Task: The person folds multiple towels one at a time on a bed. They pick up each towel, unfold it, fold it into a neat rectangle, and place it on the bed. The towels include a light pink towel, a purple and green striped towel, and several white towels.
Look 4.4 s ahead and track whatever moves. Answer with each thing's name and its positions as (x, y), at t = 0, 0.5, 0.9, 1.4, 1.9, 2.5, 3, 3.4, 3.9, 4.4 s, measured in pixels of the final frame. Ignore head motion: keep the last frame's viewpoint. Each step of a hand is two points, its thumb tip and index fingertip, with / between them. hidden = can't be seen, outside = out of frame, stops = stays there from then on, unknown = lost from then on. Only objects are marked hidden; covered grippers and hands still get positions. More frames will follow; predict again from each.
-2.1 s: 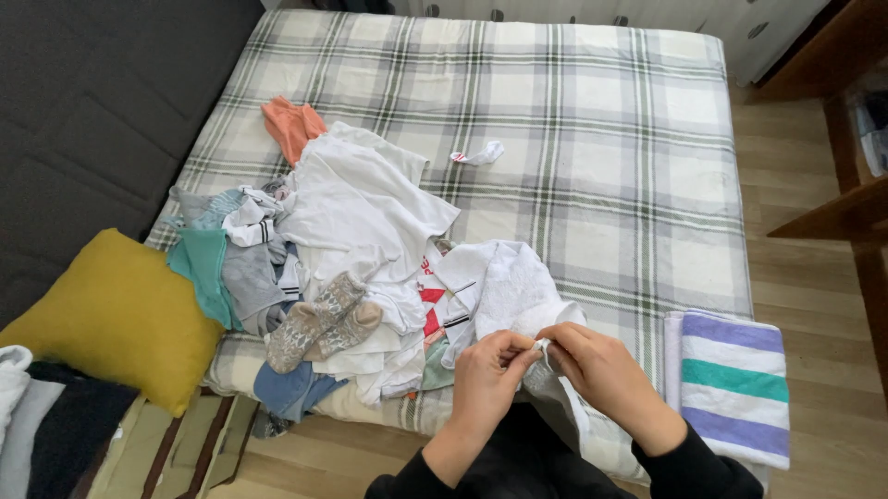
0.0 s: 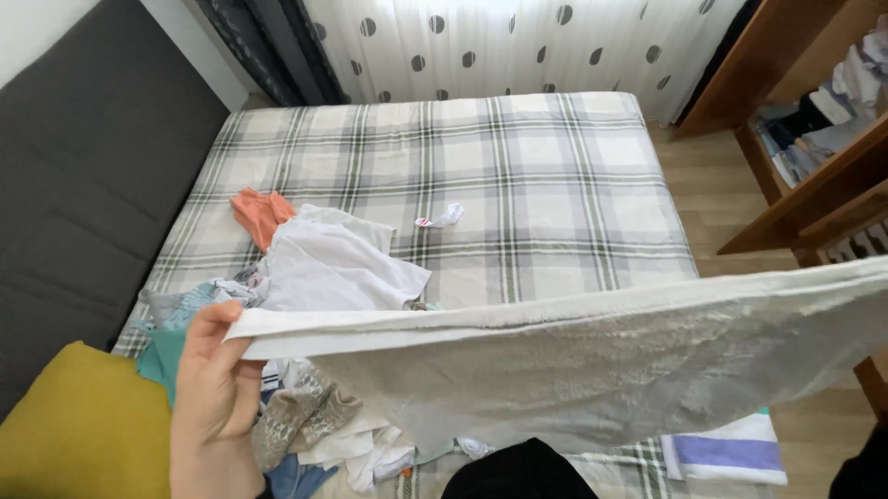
large fluffy white towel: (569, 363) (553, 243) (547, 334) (530, 411) (527, 375) (533, 370) (531, 371) (533, 374) (535, 376) (531, 368)
left hand: (255, 325)/(238, 315) (298, 186)/(290, 183) (340, 430)/(356, 413) (365, 496)/(381, 494) (405, 331)/(407, 324) (426, 360)/(416, 357) (421, 393)/(412, 396) (442, 379)/(429, 384) (420, 406)/(406, 416) (423, 334)/(420, 336)

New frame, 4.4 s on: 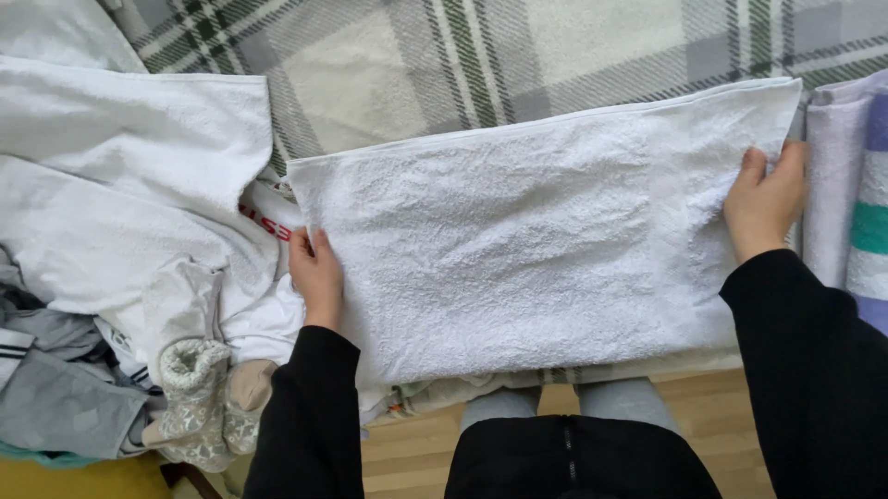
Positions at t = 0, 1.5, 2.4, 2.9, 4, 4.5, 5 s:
large fluffy white towel: (538, 238) hidden (624, 316) (643, 356) (684, 277) outside outside
left hand: (316, 236)/(314, 240) (427, 197)/(406, 263) (477, 383)/(452, 357) (482, 426)/(488, 396) (489, 271)/(450, 269) (725, 218)/(676, 169) outside/(866, 289)
right hand: (757, 156)/(770, 157) outside (671, 416)/(677, 355) (717, 438)/(709, 399) (697, 247)/(745, 228) outside outside

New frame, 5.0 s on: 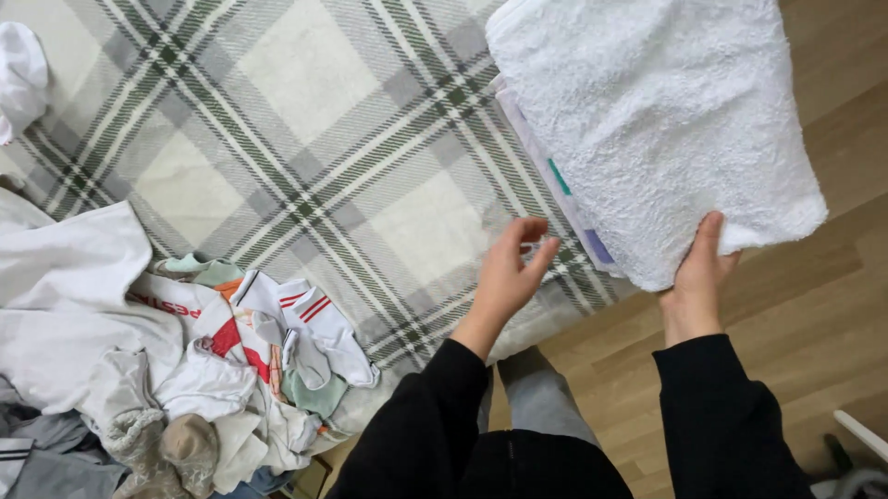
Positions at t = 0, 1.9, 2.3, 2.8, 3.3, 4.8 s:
large fluffy white towel: (659, 125) (614, 178) (607, 192) (595, 213) (579, 241) (579, 241)
smaller thin white towel: (67, 298) (67, 298) (67, 298) (91, 319) outside outside
left hand: (553, 236)/(546, 220) (313, 366)/(322, 360) (209, 375)/(200, 361) (166, 347)/(153, 343) outside outside
right hand: (714, 211)/(724, 211) (658, 192)/(657, 189) (361, 348)/(353, 328) (395, 356)/(385, 350) (298, 421)/(288, 416) unknown

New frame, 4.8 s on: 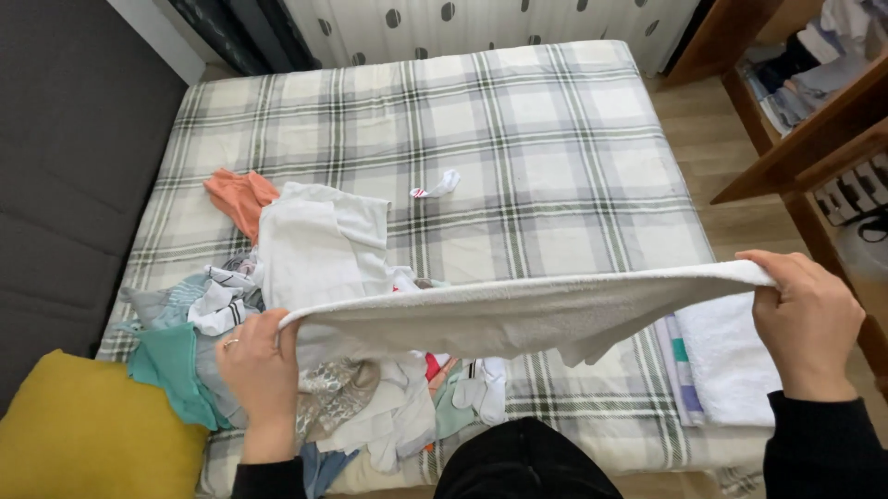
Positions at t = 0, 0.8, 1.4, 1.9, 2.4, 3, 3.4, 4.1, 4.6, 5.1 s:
smaller thin white towel: (527, 316) (567, 272) (536, 389) (526, 367) (529, 362) (526, 351) (520, 352) (520, 363) (520, 364) (530, 392)
left hand: (298, 316)/(290, 319) (348, 361)/(344, 353) outside (424, 484)/(418, 482) (426, 357)/(415, 359) (417, 349)/(406, 352) (406, 351)/(400, 353) (401, 482)/(395, 491) (388, 494)/(386, 495) outside
right hand: (783, 281)/(747, 254) (824, 242)/(830, 246) (717, 427)/(700, 428) (658, 401)/(645, 403) (617, 341)/(627, 336) (626, 325)/(628, 325) (609, 312)/(612, 310) (608, 371)/(618, 371) (632, 389)/(637, 387) (690, 482)/(691, 482)

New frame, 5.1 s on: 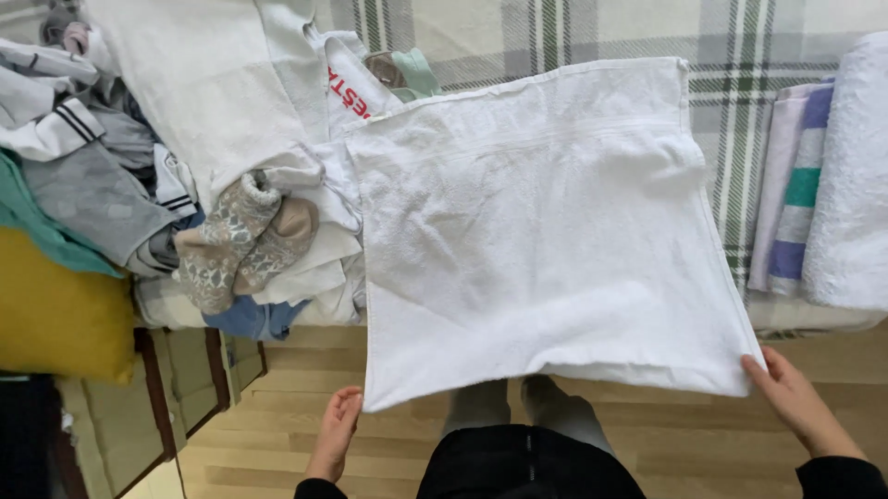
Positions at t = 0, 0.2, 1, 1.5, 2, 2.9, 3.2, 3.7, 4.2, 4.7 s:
smaller thin white towel: (534, 236) (537, 242) (532, 241) (533, 233) (533, 181) (547, 147) (544, 156) (554, 158) outside (640, 134)
left hand: (360, 398)/(360, 394) (375, 412)/(373, 405) (364, 422)/(380, 412) (371, 410)/(375, 397) (306, 201)/(313, 212) (377, 115)/(364, 100) (513, 118)/(504, 97) (555, 108)/(529, 100) outside (534, 190)/(529, 194)
right hand: (739, 361)/(735, 352) (742, 362)/(740, 364) (752, 376)/(737, 373) (760, 349)/(746, 359) (803, 130)/(786, 133) (653, 195)/(663, 173) (607, 230)/(618, 234) (565, 229)/(562, 227) outside (728, 230)/(745, 201)

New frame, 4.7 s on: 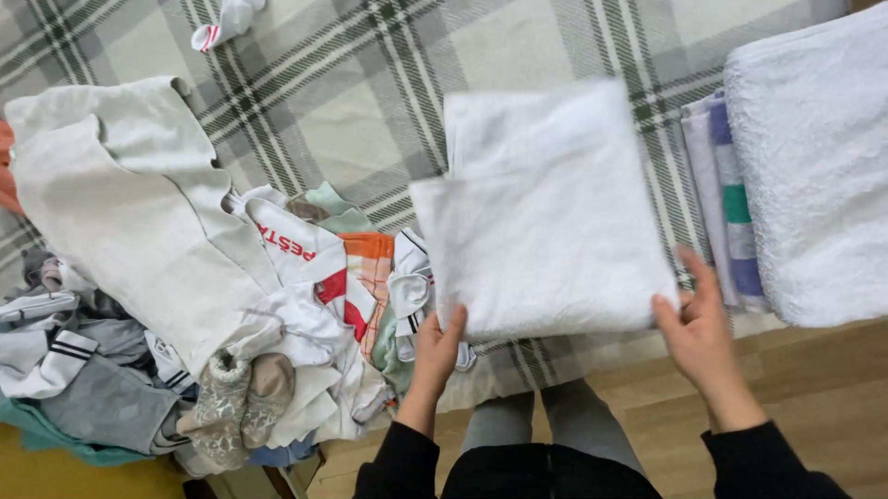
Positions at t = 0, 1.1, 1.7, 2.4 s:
smaller thin white towel: (544, 222) (543, 310) (541, 244) (570, 263)
left hand: (459, 308)/(463, 301) (462, 396)/(464, 369) (462, 266)/(455, 269) (446, 292)/(451, 291)
right hand: (659, 301)/(670, 263) (639, 399)/(650, 389) (601, 258)/(612, 264) (622, 284)/(634, 247)

